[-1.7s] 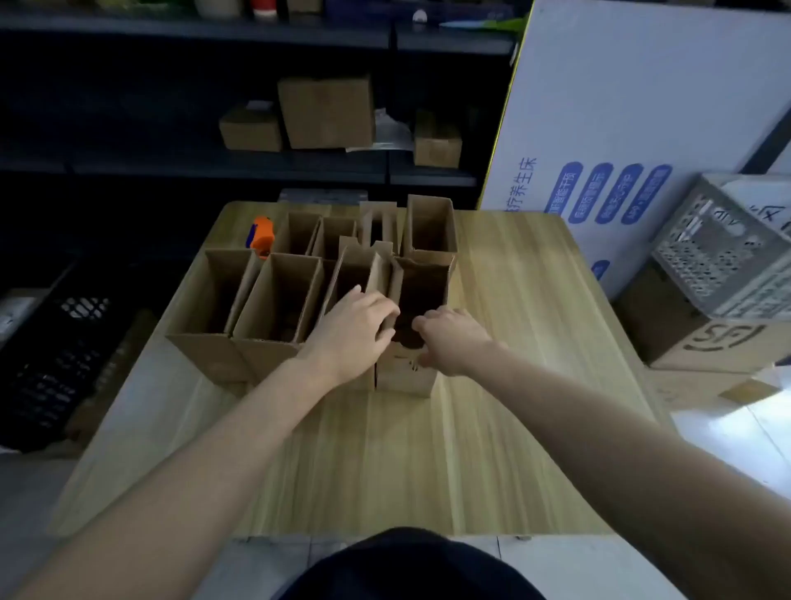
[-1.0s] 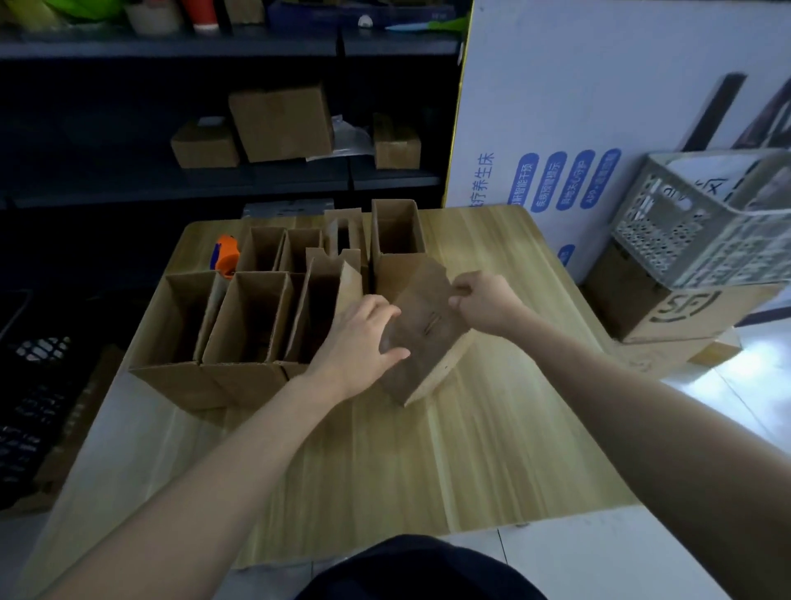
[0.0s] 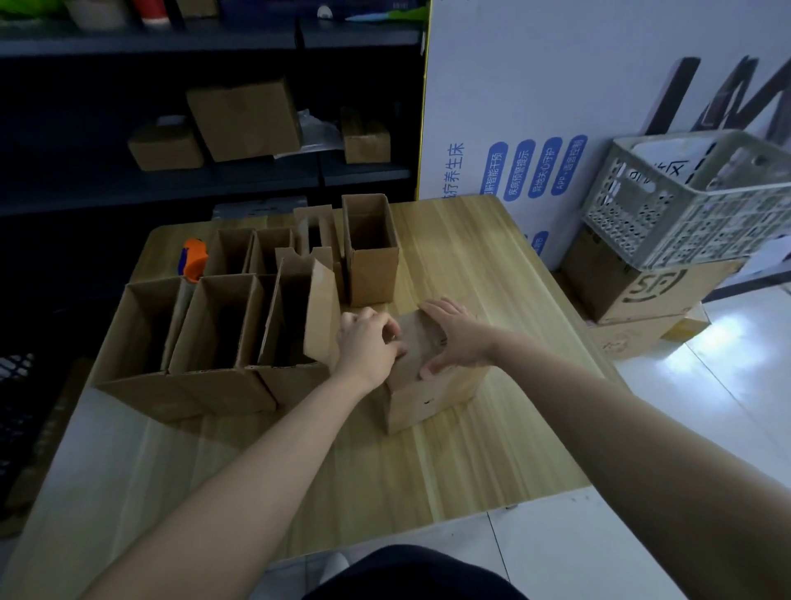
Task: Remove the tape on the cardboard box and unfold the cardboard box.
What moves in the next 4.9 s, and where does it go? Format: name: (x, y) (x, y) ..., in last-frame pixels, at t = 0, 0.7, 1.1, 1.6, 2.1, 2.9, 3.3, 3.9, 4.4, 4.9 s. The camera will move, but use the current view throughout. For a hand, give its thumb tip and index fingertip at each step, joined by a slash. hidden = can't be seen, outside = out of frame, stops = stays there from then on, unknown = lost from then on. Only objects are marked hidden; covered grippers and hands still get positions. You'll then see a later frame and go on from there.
strip of clear tape: hidden hidden hidden hidden (384, 338) (453, 335) (468, 331) (431, 337) (389, 319) (387, 340)
left hand: (406, 339)/(399, 332) (404, 332)/(400, 322) (404, 333)/(407, 338) (397, 341)/(376, 294) (374, 323)/(375, 323) (429, 326)/(432, 331) (453, 333)/(454, 329) (413, 318)/(416, 307) (362, 306)/(366, 309) (381, 332)/(386, 325)
right hand: (418, 374)/(418, 300) (415, 377)/(418, 299) (416, 376)/(419, 300) (418, 377)/(419, 301) (412, 386)/(397, 293) (459, 371)/(466, 296) (481, 376)/(471, 307) (471, 368)/(457, 307) (466, 382)/(472, 306) (414, 388)/(428, 300)

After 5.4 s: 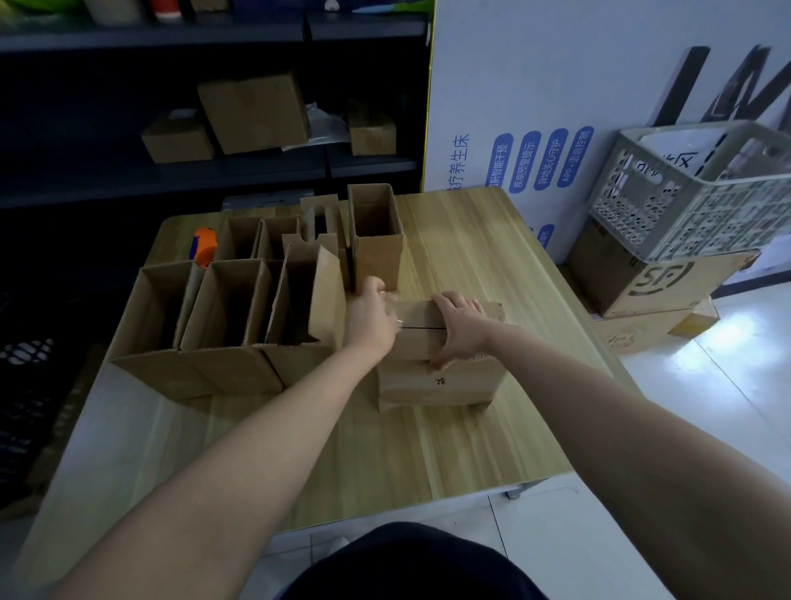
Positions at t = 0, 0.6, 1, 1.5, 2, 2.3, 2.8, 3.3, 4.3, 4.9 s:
brown cardboard box with white label: (439, 354) (445, 356) (452, 360) (482, 330) (517, 335) (515, 339) (507, 345) (503, 348) (503, 341) (513, 307)
strip of clear tape: (398, 323) (398, 322) (389, 312) (379, 313) (403, 364) (410, 405) (396, 423) (401, 424) (398, 405) (398, 405)
left hand: (392, 309)/(381, 289) (404, 324)/(386, 319) (389, 316)/(384, 322) (369, 327)/(376, 320) (390, 354)/(390, 360) (401, 416)/(405, 416) (391, 425)/(391, 427) (396, 436)/(390, 413) (471, 298)/(431, 285) (472, 295)/(474, 291)
right hand: (426, 370)/(434, 292) (424, 374)/(428, 294) (434, 376)/(436, 296) (481, 358)/(474, 277) (509, 361)/(510, 280) (505, 367)/(499, 287) (497, 378)/(484, 296) (491, 377)/(479, 298) (506, 303)/(518, 274) (532, 249)/(577, 243)

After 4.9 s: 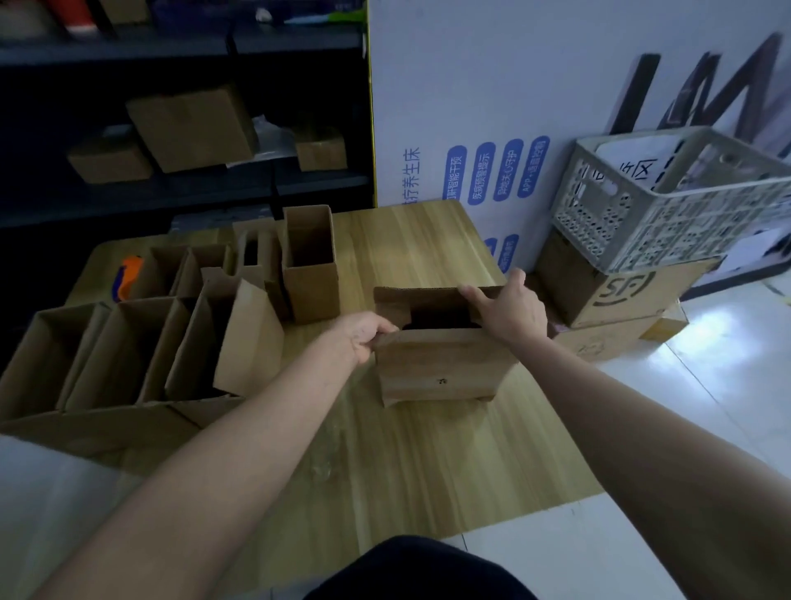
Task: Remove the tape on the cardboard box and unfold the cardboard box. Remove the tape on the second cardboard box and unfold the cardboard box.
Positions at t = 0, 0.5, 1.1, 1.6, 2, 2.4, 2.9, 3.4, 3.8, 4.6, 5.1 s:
brown cardboard box with white label: (442, 345) (446, 353) (426, 327) (423, 302) (415, 337) (438, 359) (467, 364) (500, 273) (482, 328) (460, 308) (434, 294)
left hand: (397, 335)/(398, 331) (412, 335)/(387, 343) (397, 322)/(356, 302) (364, 283)/(365, 285) (389, 302)/(375, 304) (380, 326)/(366, 319) (432, 380)/(410, 366) (476, 257)/(486, 274) (407, 345)/(398, 328) (425, 361)/(419, 324) (336, 287)/(338, 273)
right hand: (461, 282)/(512, 272) (450, 321)/(496, 271) (448, 301)/(481, 272) (465, 286)/(479, 271) (433, 336)/(424, 337) (467, 345)/(485, 330) (503, 360)/(507, 354) (471, 253)/(468, 267) (502, 332)/(502, 324) (494, 328)/(489, 320) (340, 278)/(332, 251)

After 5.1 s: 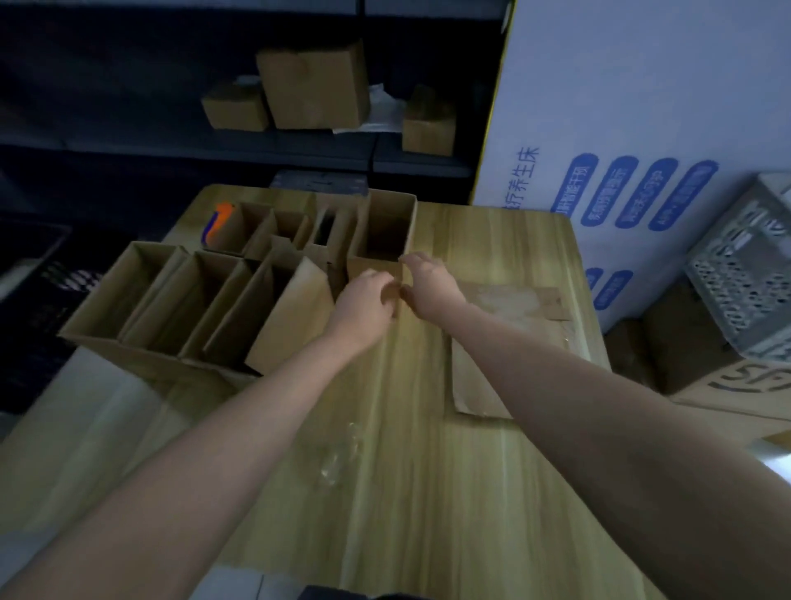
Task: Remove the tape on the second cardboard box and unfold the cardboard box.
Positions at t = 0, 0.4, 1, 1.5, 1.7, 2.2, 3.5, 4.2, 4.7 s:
plain brown cardboard box: (382, 245) (390, 257) (451, 313) (541, 436) (531, 452) (533, 461) (509, 393) (516, 418) (499, 404)
strip of clear tape: hidden hidden hidden (509, 389) (508, 399) (505, 422) hidden hidden hidden
left hand: (391, 295)/(399, 279) (318, 283)/(330, 267) (413, 328)/(397, 233) (507, 451)/(513, 349) (504, 451)/(501, 382) (505, 417)/(496, 403) (464, 353)/(451, 372) (493, 435)/(503, 382) (485, 373)/(490, 358)
right hand: (401, 283)/(402, 251) (386, 266)/(379, 264) (502, 266)/(496, 269) (514, 436)/(547, 346) (513, 463)/(546, 374) (512, 485)/(533, 385) (556, 391)/(607, 356) (550, 363)/(565, 366) (494, 411)/(521, 339)

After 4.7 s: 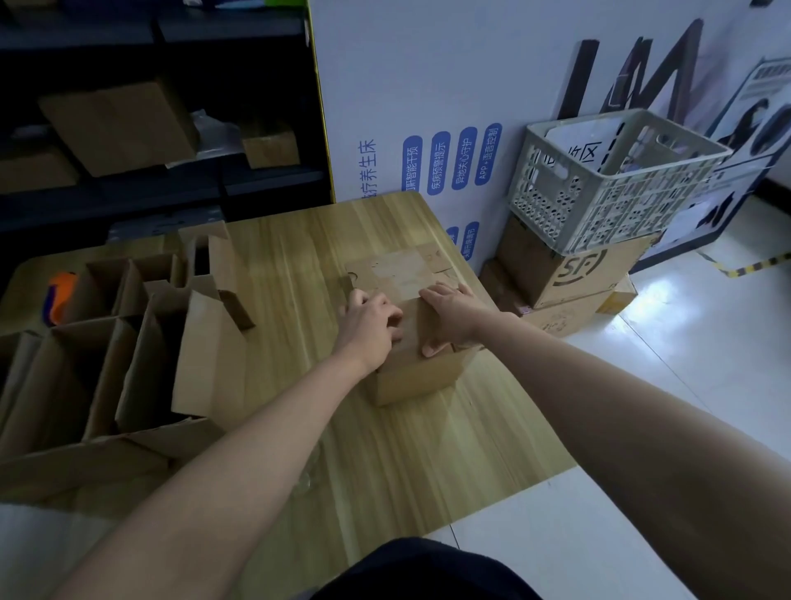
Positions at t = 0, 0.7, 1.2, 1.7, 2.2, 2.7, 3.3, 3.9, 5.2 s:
strip of clear tape: hidden hidden hidden hidden hidden hidden (405, 323) (344, 347) (370, 320)
left hand: (401, 324)/(400, 312) (400, 322)/(408, 317) (406, 316)/(406, 320) (404, 315)/(408, 319) (404, 315)/(410, 318) (404, 317)/(411, 317) (397, 317)/(397, 326) (338, 311)/(335, 317) (350, 315)/(351, 311)
right hand: (419, 352)/(417, 289) (417, 352)/(415, 292) (420, 354)/(417, 292) (418, 351)/(416, 288) (418, 350)/(414, 287) (417, 347)/(413, 287) (418, 348)/(413, 288) (417, 347)/(410, 290) (431, 368)/(449, 283)

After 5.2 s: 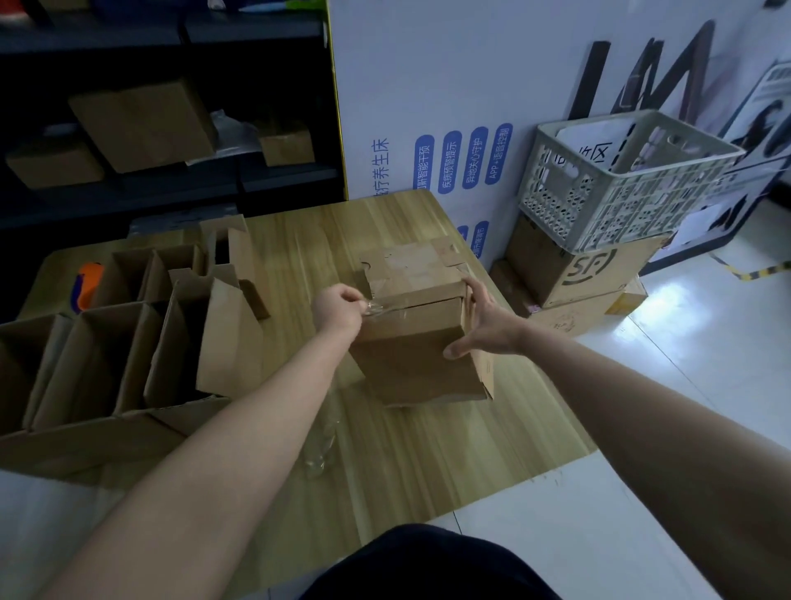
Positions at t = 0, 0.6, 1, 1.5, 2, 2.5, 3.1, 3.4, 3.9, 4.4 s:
plain brown cardboard box: (423, 345) (458, 369) (449, 363) (451, 365) (444, 365) (447, 368) (446, 371) (445, 369) (449, 357) (449, 357)
strip of clear tape: (320, 449) (320, 449) (320, 449) (320, 449) (320, 449) (320, 449) (320, 449) (320, 449) (306, 459) (297, 462)
strip of clear tape: (384, 308) (445, 328) (373, 337) (432, 334) (389, 336) (293, 344) (340, 435) (335, 438) (310, 415) (308, 403)
left hand: (365, 303)/(366, 299) (438, 332)/(432, 319) (344, 333)/(329, 327) (446, 343)/(403, 315) (368, 336)/(367, 330) (277, 337)/(276, 335) (327, 428)/(334, 427) (326, 425)/(326, 413) (306, 386)/(279, 356) (282, 378)/(272, 351)
right hand: (443, 353)/(461, 274) (457, 386)/(454, 307) (456, 384)/(450, 311) (452, 383)/(442, 313) (447, 382)/(442, 314) (450, 389)/(443, 320) (452, 396)/(440, 324) (450, 392)/(439, 314) (321, 369)/(315, 346) (292, 377)/(303, 375)

